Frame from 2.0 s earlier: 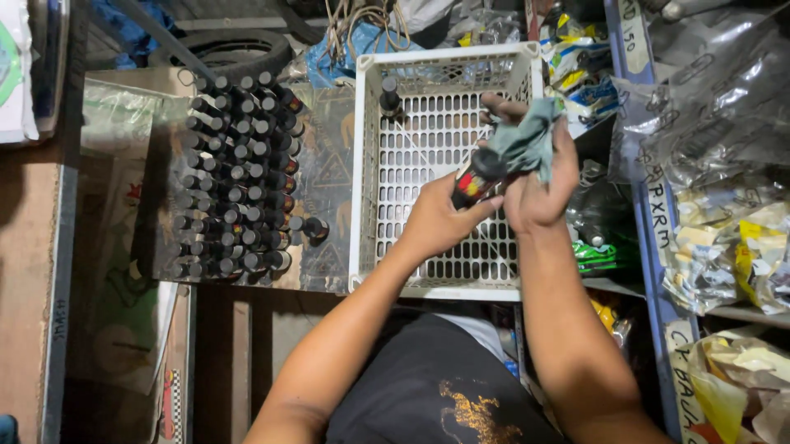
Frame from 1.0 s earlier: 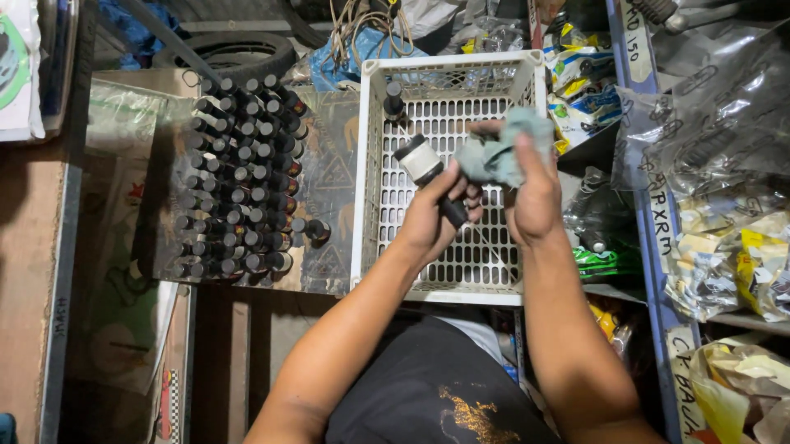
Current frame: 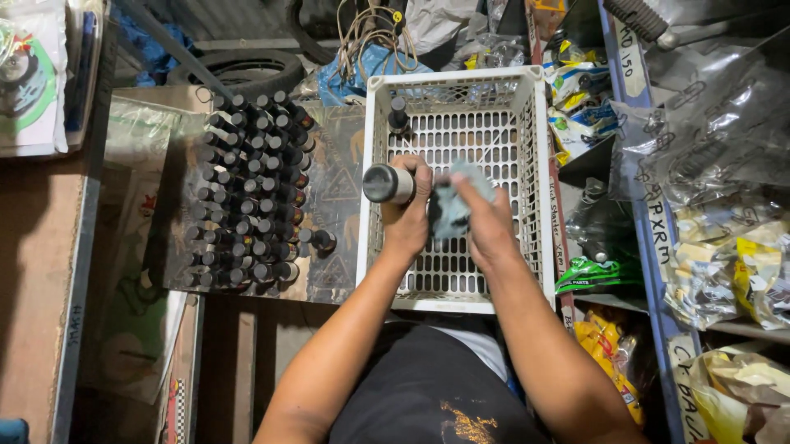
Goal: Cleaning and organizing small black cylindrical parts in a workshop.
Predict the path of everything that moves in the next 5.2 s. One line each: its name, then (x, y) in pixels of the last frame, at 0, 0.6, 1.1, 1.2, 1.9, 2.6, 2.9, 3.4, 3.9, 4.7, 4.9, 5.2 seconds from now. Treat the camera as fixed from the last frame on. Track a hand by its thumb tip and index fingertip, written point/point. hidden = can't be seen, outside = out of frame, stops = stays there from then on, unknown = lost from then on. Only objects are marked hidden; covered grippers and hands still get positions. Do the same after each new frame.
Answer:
grey-green cleaning cloth: (458, 201) (464, 187) (473, 182) (493, 171) (423, 191) (446, 189) (464, 171) (470, 192) (470, 225) (503, 171) (508, 182) (461, 188)
small black bottle with label: (393, 184) (415, 184) (407, 194) (407, 192) (403, 194) (401, 196) (405, 182) (463, 172) (458, 182) (470, 194) (457, 190) (444, 205)
left hand: (429, 166)/(429, 183) (399, 155)/(393, 153) (377, 157)/(385, 166) (375, 156)/(382, 167) (407, 153)/(410, 167) (351, 146)/(379, 160) (366, 159)/(390, 166) (437, 161)/(445, 154) (487, 197)/(486, 178) (483, 203)/(486, 182) (469, 203)/(479, 186) (461, 200)/(439, 224)
right hand: (454, 170)/(467, 183) (447, 179)/(450, 188) (488, 161)/(466, 176) (508, 151)/(483, 157) (418, 208)/(414, 176) (428, 191)/(433, 210) (438, 194)/(471, 136) (434, 192)/(453, 172) (505, 171)/(480, 176) (495, 147)/(494, 149) (544, 161)/(496, 147) (447, 177)/(456, 204)

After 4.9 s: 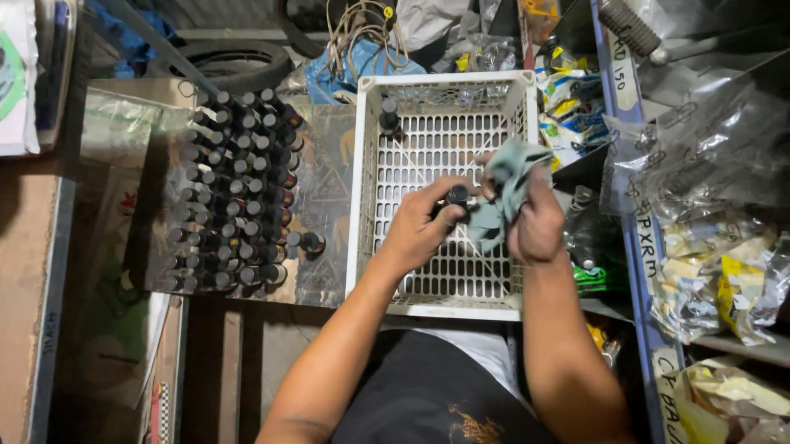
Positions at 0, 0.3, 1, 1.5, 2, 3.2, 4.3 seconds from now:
grey-green cleaning cloth: (504, 187) (457, 197) (447, 203) (443, 222) (440, 238) (387, 162) (405, 184)
small black bottle with label: (454, 202) (441, 217) (436, 220) (429, 191) (419, 196) (395, 156) (390, 144)
left hand: (465, 211)/(474, 192) (456, 208)/(434, 230) (423, 201)/(455, 222) (424, 172)/(438, 183) (415, 172)/(422, 176) (404, 167)/(386, 153) (381, 194)/(382, 176)
right hand: (541, 167)/(492, 152) (443, 186)/(452, 213) (452, 190)/(464, 154) (462, 191)/(435, 193) (445, 201)/(432, 198) (395, 168)/(396, 157) (396, 188)/(400, 196)

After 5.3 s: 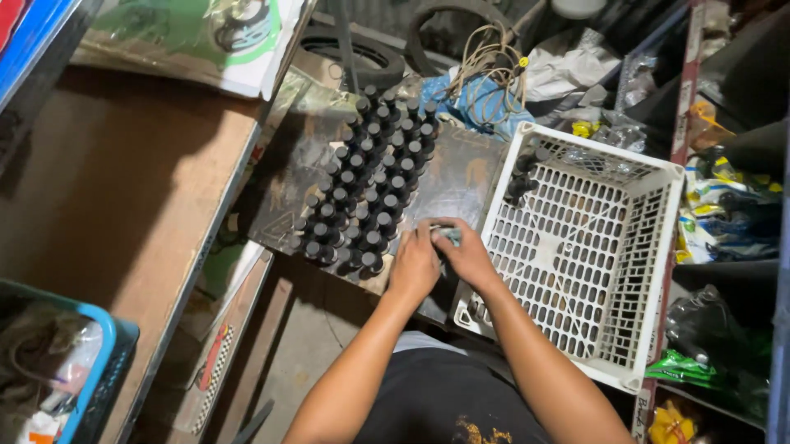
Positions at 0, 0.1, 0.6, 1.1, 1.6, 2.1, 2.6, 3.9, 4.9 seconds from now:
grey-green cleaning cloth: (447, 239) (460, 249) (525, 290) (567, 280) (557, 296) (567, 292) (610, 277) (610, 286) (566, 284)
small black bottle with label: (441, 232) (443, 230) (517, 256) (544, 276) (551, 277) (556, 286) (566, 276) (577, 282) (542, 292)
left hand: (431, 245)/(430, 225) (447, 241)/(443, 218) (541, 258)/(529, 233) (557, 281)/(542, 269) (569, 290)/(547, 267) (592, 299)/(565, 272) (580, 286)/(564, 281) (600, 295)/(567, 301) (562, 301)/(547, 308)
right hand: (431, 238)/(435, 222) (453, 229)/(453, 217) (539, 248)/(519, 238) (599, 265)/(577, 241) (563, 272)/(555, 261) (573, 272)/(565, 280) (642, 269)/(625, 257) (627, 261)/(594, 240) (562, 277)/(567, 263)

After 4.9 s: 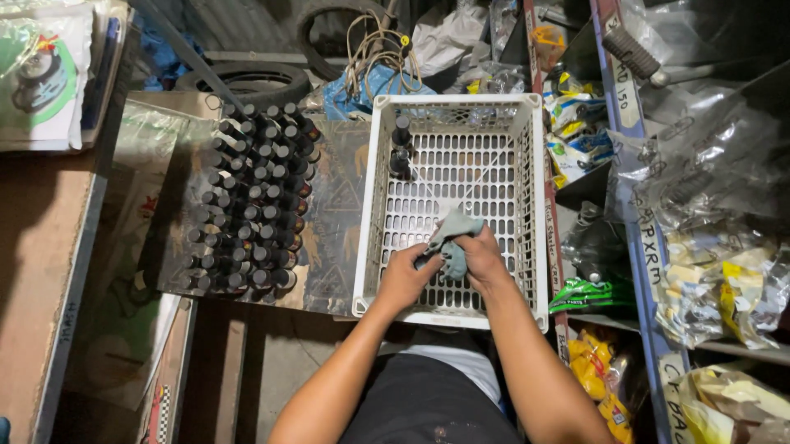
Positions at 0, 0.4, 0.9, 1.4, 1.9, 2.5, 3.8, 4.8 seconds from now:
grey-green cleaning cloth: (454, 241) (451, 242) (459, 232) (445, 221) (440, 217) (434, 231) (413, 230) (387, 227)
small black bottle with label: (427, 257) (428, 249) (441, 232) (441, 233) (436, 231) (418, 233) (385, 237) (350, 224)
left hand: (443, 259)/(435, 270) (436, 246)/(438, 255) (441, 231)/(443, 253) (443, 233)/(443, 255) (443, 229)/(440, 250) (432, 234)/(430, 251) (401, 239)/(401, 251) (372, 239)/(375, 231)
right hand: (447, 235)/(451, 219) (453, 213)/(445, 212) (453, 217)/(459, 234) (454, 222)/(444, 228) (456, 220)/(441, 212) (445, 225)/(433, 213) (426, 207)/(436, 210) (396, 220)/(394, 207)

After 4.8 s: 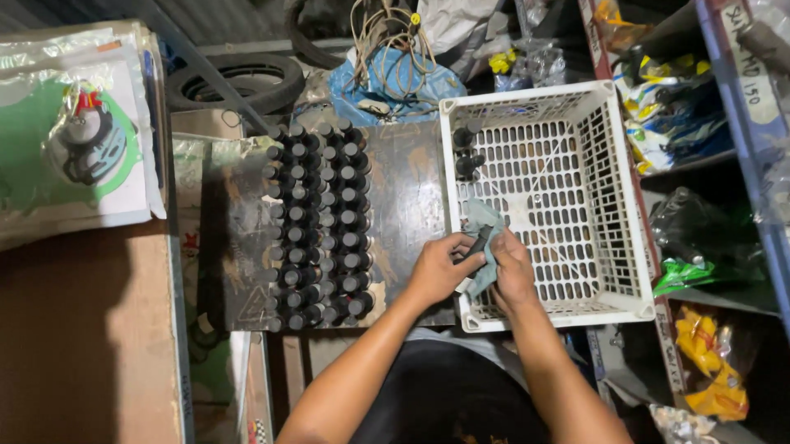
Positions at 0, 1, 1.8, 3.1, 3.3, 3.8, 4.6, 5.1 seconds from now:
grey-green cleaning cloth: (484, 241) (496, 242) (479, 198) (391, 287) (393, 295) (396, 293) (445, 232) (431, 232)
small black bottle with label: (473, 252) (485, 230) (478, 188) (470, 186) stops
small black bottle with cap: (359, 305) (359, 305) (359, 305) (359, 305) (359, 305) (372, 292) (408, 265) (430, 248)
left hand: (483, 259)/(479, 249) (480, 235)/(481, 215) (486, 214)/(467, 196) (373, 316)/(360, 299) (369, 321)/(364, 299) (389, 304)/(365, 293) (457, 249)/(448, 260) (448, 252)/(429, 260)
right hand: (496, 233)/(485, 218) (482, 247)/(482, 217) (468, 206)/(469, 183) (391, 271)/(383, 265) (395, 279)/(386, 274) (399, 275)/(380, 264) (446, 250)/(437, 232) (426, 220)/(416, 224)

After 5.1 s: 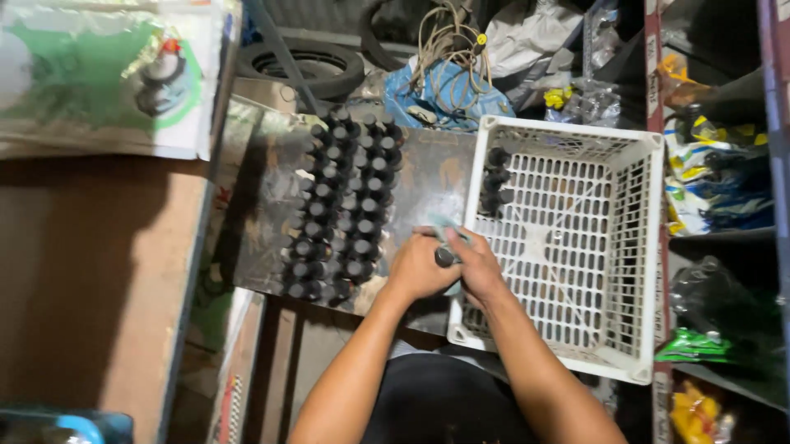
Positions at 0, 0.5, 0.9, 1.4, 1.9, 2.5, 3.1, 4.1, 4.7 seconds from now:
grey-green cleaning cloth: (449, 241) (435, 243) (428, 245) (445, 266) (460, 256) (475, 270) (456, 271) (483, 257) (474, 273)
small black bottle with cap: (444, 257) (416, 247) (421, 254) hidden hidden (466, 261) hidden (453, 247) (442, 252)
left hand: (460, 264)/(440, 267) (419, 263)/(418, 242) (425, 262)/(415, 259) (455, 261)/(447, 258) (469, 244)/(458, 261) (474, 263)/(464, 260) (455, 268)/(455, 262) (465, 260)/(451, 234) (475, 267)/(465, 233)
right hand: (447, 227)/(437, 229) (430, 232)/(433, 231) (418, 237)/(424, 236) (442, 257)/(420, 220) (449, 231)/(437, 245) (466, 233)/(452, 237) (442, 264)/(427, 232) (496, 233)/(490, 232) (473, 238)/(474, 228)

